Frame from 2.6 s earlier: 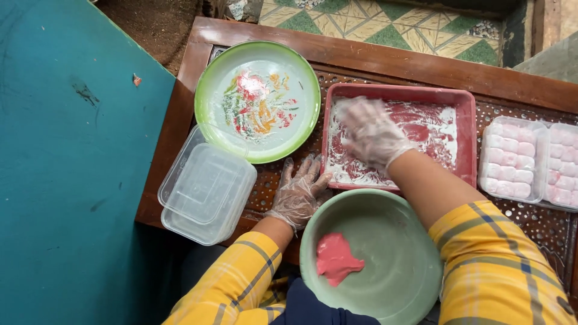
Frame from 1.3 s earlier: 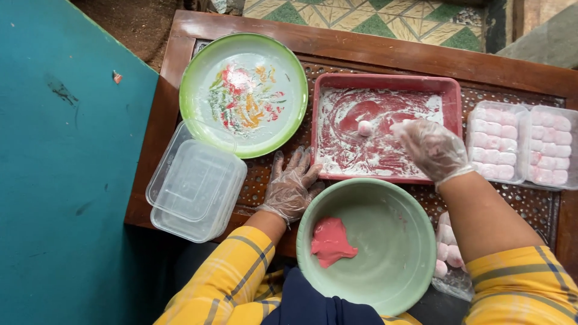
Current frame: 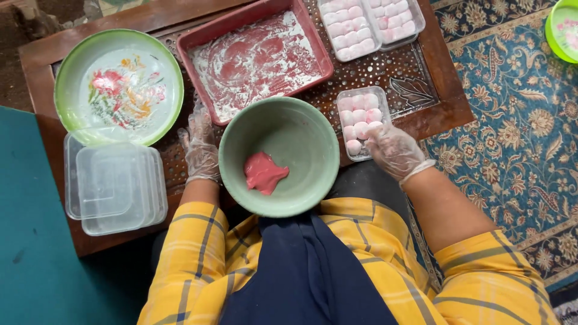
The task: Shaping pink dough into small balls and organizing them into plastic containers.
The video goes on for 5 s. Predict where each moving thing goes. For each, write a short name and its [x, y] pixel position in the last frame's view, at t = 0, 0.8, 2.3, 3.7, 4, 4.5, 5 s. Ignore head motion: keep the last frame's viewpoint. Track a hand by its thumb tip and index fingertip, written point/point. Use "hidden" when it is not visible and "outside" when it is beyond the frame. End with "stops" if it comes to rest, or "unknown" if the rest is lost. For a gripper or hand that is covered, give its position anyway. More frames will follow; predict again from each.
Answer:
piece of pink dough: hidden hidden [276, 168] [303, 174] [267, 178] [250, 168] [265, 158]
left hand: [225, 140]/[206, 111] [253, 216]/[263, 195] [279, 180]/[275, 174] [289, 177]/[284, 148] [263, 179]/[272, 171] [249, 164]/[252, 165] [265, 154]/[268, 166]
right hand: [368, 141]/[368, 136] [365, 137]/[365, 136] [271, 169]/[269, 161] [341, 182]/[300, 159] [315, 182]/[310, 161] [269, 170]/[274, 166] [265, 178]/[272, 174]

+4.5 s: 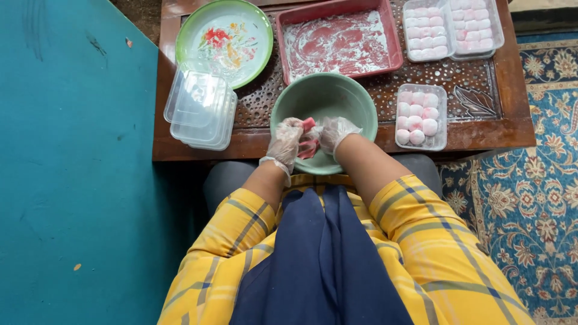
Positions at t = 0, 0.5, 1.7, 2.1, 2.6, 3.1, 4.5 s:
piece of pink dough: [308, 125] [320, 126] [366, 107] [318, 134] hidden hidden hidden
left hand: [308, 121]/[309, 123] [321, 122]/[320, 134] [288, 113]/[301, 107] [328, 135]/[326, 125] [330, 145]/[352, 134] [339, 148]/[360, 143] [338, 186]/[347, 151]
right hand: [321, 137]/[325, 136] [315, 143]/[321, 142] [362, 111]/[358, 110] [322, 160]/[327, 108] [296, 194]/[290, 148] [290, 192]/[288, 142] [293, 205]/[275, 158]

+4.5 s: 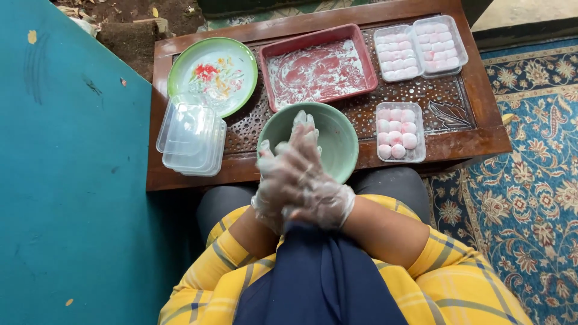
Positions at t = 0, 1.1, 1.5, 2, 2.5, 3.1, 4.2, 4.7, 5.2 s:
left hand: [320, 198]/[325, 166] [316, 144]/[289, 124] [273, 145]/[303, 128] [312, 130]/[280, 125] [284, 178]/[271, 138] [285, 154]/[304, 137] [314, 179]/[314, 171] [265, 172]/[279, 128] [284, 171]/[285, 143]
right hand: [278, 219]/[258, 176] [272, 179]/[261, 137] [279, 190]/[267, 156] [288, 169]/[308, 117] [285, 173]/[279, 132] [284, 177]/[274, 138] [279, 196]/[269, 157] [270, 221]/[251, 174] [328, 183]/[330, 151]

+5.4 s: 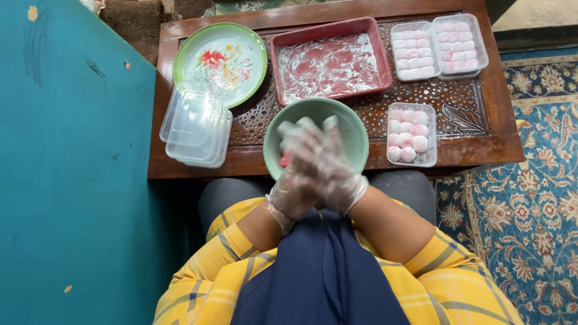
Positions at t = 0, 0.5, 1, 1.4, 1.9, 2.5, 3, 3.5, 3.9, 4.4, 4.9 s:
piece of pink dough: hidden [313, 167] [338, 152] [319, 159] [319, 164] [332, 151] [324, 155] [315, 160] [313, 163] [314, 171] [314, 180]
left hand: [301, 153]/[324, 138] [312, 153]/[318, 136] [321, 168]/[320, 141] [328, 161]/[323, 155] [322, 166]/[319, 168] [302, 166]/[302, 171] [319, 171]/[322, 167] [295, 160]/[296, 168] [307, 152]/[317, 165] [316, 170]/[319, 174] [329, 192]/[323, 173]
right hand: [289, 187]/[282, 146] [304, 179]/[298, 146] [333, 147]/[329, 153] [315, 162]/[310, 155] [313, 164]/[310, 165] [359, 138]/[358, 141] [302, 177]/[292, 148] [336, 158]/[333, 159] [315, 166]/[305, 139] [309, 178]/[310, 169] [313, 181]/[307, 159]

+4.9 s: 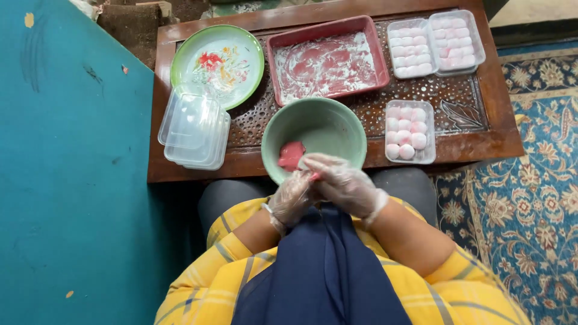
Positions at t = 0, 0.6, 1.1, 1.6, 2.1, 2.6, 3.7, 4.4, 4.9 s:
piece of pink dough: [314, 176] [317, 167] [320, 162] [306, 168] [316, 176] [313, 176] [311, 170] stops
left hand: [330, 188]/[324, 169] [320, 174]/[325, 168] [303, 172]/[307, 169] [300, 171]/[318, 169] [303, 168]/[322, 166] [316, 175]/[316, 171] [306, 164]/[307, 167] [306, 164]/[307, 168] [309, 164]/[312, 167]
right hand: [314, 177]/[307, 155] [316, 183]/[309, 152] [347, 151]/[344, 147] [303, 179]/[303, 162] [313, 177]/[308, 173] [315, 174]/[309, 174] [312, 176]/[309, 162] stops

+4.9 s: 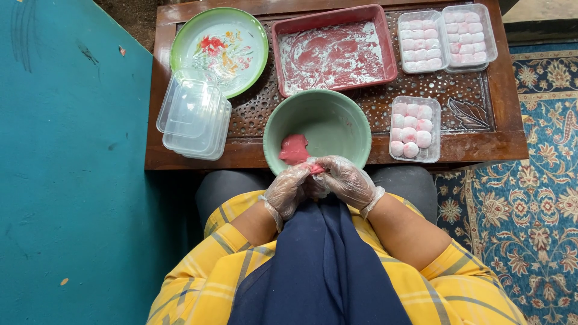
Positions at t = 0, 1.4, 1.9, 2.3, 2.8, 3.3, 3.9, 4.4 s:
piece of pink dough: [315, 169] [314, 169] [316, 165] [320, 162] [321, 157] [309, 166] [324, 156] hidden
left hand: [313, 163]/[316, 166] [316, 169]/[316, 168] [311, 166]/[314, 165] [304, 161]/[301, 165] [298, 153]/[313, 159] [317, 176]/[322, 170] [302, 160]/[305, 157] [327, 168]/[329, 160]
right hand: [316, 175]/[311, 162] [318, 175]/[311, 164] [326, 167]/[325, 160] [336, 161]/[336, 153] [330, 159]/[328, 148] [312, 174]/[309, 159] [342, 155]/[340, 144] [310, 174]/[311, 164]

